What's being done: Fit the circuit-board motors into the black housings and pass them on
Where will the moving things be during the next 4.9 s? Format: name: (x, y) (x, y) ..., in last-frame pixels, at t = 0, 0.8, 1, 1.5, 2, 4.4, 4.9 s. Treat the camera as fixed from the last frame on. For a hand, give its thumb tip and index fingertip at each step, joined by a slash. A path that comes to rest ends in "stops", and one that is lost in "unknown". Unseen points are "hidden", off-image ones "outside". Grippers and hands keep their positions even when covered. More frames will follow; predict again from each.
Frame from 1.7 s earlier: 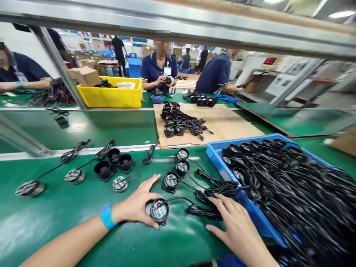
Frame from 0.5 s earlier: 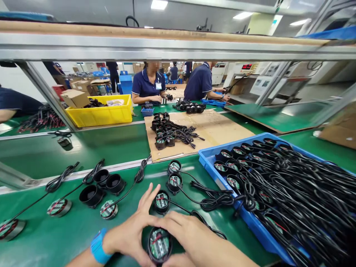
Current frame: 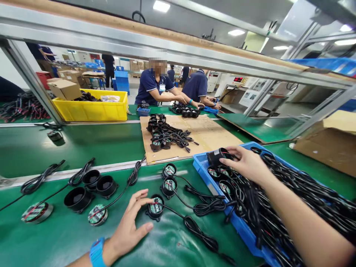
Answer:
black housing with fitted motor and cable: (218, 157) (210, 158) (208, 163) (208, 163) (208, 163) hidden hidden
bunch of three housed motors with cables: (166, 188) (166, 188) (166, 189) (169, 187) (170, 189) hidden (197, 130)
circuit-board motor with cable: (56, 137) (56, 137) (56, 137) (56, 137) (56, 137) (56, 137) (118, 129)
left hand: (152, 222)/(152, 202) (157, 225)/(149, 191) (162, 222)/(158, 198) (170, 224)/(166, 197) (171, 222)/(167, 196) (160, 174)/(154, 159) (124, 131)/(120, 129)
right hand: (221, 160)/(225, 151) (200, 162)/(206, 157) (187, 189)/(185, 177) (172, 201)/(163, 180) (172, 196)/(164, 181) unknown

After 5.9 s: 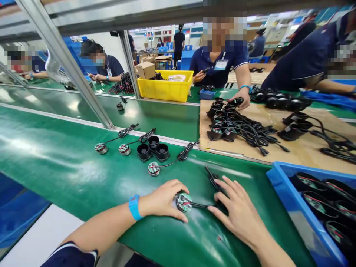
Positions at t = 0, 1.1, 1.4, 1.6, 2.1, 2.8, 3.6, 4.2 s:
circuit-board motor with cable: (184, 202) (184, 202) (208, 189) (212, 189) (180, 189) (183, 190) (202, 192) (211, 203)
black cylindrical housing: (162, 152) (162, 148) (182, 180) (183, 195) (178, 195) (181, 191) (199, 194) (207, 204)
left hand: (189, 225)/(190, 195) (164, 155)/(166, 141) (195, 203)/(182, 172) (190, 224)/(186, 181) (184, 211)/(187, 187) (186, 208)/(186, 178) (206, 217)/(205, 186) (211, 224)/(210, 193)
right hand: (207, 208)/(214, 201) (189, 211)/(189, 198) (212, 198)/(218, 187) (218, 198)/(224, 185) (183, 197)/(184, 183) (191, 219)/(197, 179) (236, 225)/(238, 225) (240, 223)/(243, 214)

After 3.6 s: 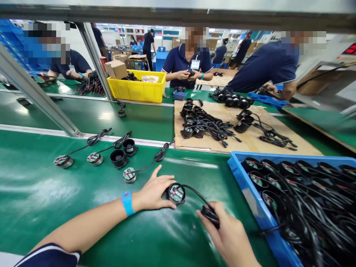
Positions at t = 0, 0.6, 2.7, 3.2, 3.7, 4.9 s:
circuit-board motor with cable: (176, 194) (184, 202) hidden (243, 132) stops
black cylindrical housing: (175, 195) (182, 203) hidden (243, 134) stops
circuit-board motor with cable: (122, 113) (122, 113) (148, 113) (155, 114) (128, 170) hidden
left hand: (182, 216)/(180, 186) (186, 222)/(185, 192) (151, 117)/(149, 113) (159, 119)/(159, 110) (156, 199)/(149, 144) (136, 233)/(125, 180)
right hand: (206, 217)/(207, 217) (209, 214)/(211, 206) unknown

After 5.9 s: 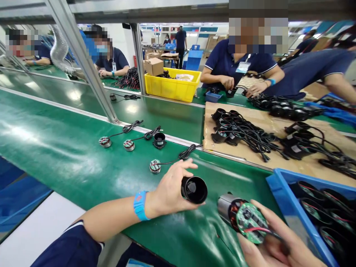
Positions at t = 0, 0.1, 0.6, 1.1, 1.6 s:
circuit-board motor with cable: (246, 219) (233, 215) (203, 194) (184, 185) (194, 187)
black cylindrical housing: (194, 190) (199, 195) (193, 192) (182, 187) (192, 188)
left hand: (205, 207)/(195, 178) (211, 215)/(201, 183) (213, 213)/(198, 181) (193, 204)/(191, 182) (202, 211)/(202, 184)
right hand: (237, 221)/(259, 201) (228, 217)/(247, 198) (199, 203)/(209, 187) (187, 201)/(195, 180) (237, 228)/(238, 226)

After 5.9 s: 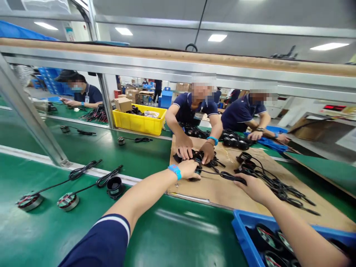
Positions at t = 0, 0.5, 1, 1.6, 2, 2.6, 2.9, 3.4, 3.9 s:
circuit-board motor with cable: (121, 141) (121, 141) (130, 141) (123, 200) outside outside outside outside outside
black cylindrical housing: (115, 187) (115, 187) (115, 187) (115, 187) (115, 187) (115, 187) (115, 187) (112, 189) outside
left hand: (202, 179)/(198, 167) (155, 150)/(153, 147) (134, 143)/(132, 140) (140, 200)/(148, 178) outside outside outside/(131, 230) (119, 202)/(119, 180) outside/(148, 257)
right hand: (235, 181)/(234, 178) (184, 192)/(190, 200) (156, 222)/(159, 226) (157, 215)/(175, 195) outside/(184, 266) outside outside outside outside/(157, 257)

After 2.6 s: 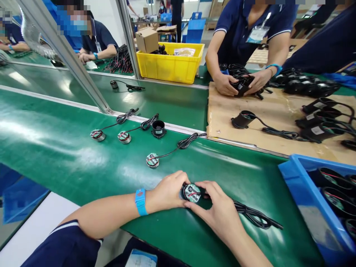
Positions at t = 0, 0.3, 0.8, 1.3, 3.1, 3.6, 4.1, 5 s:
circuit-board motor with cable: (192, 193) (192, 194) (211, 193) (213, 187) (291, 216) (220, 189) (280, 208) (218, 176)
black cylindrical housing: (159, 129) (159, 129) (156, 129) (189, 183) (251, 190) (217, 189) (248, 191) (213, 178)
left hand: (192, 207)/(189, 187) (188, 187)/(185, 156) (165, 139)/(161, 122) (196, 201)/(197, 175) outside/(243, 224) (230, 254)/(223, 244) unknown
right hand: (188, 202)/(195, 185) (187, 198)/(195, 188) (204, 197)/(212, 181) (208, 191)/(216, 172) (232, 195)/(266, 176) (217, 194)/(229, 178) (218, 187)/(239, 171) (221, 190)/(230, 170)

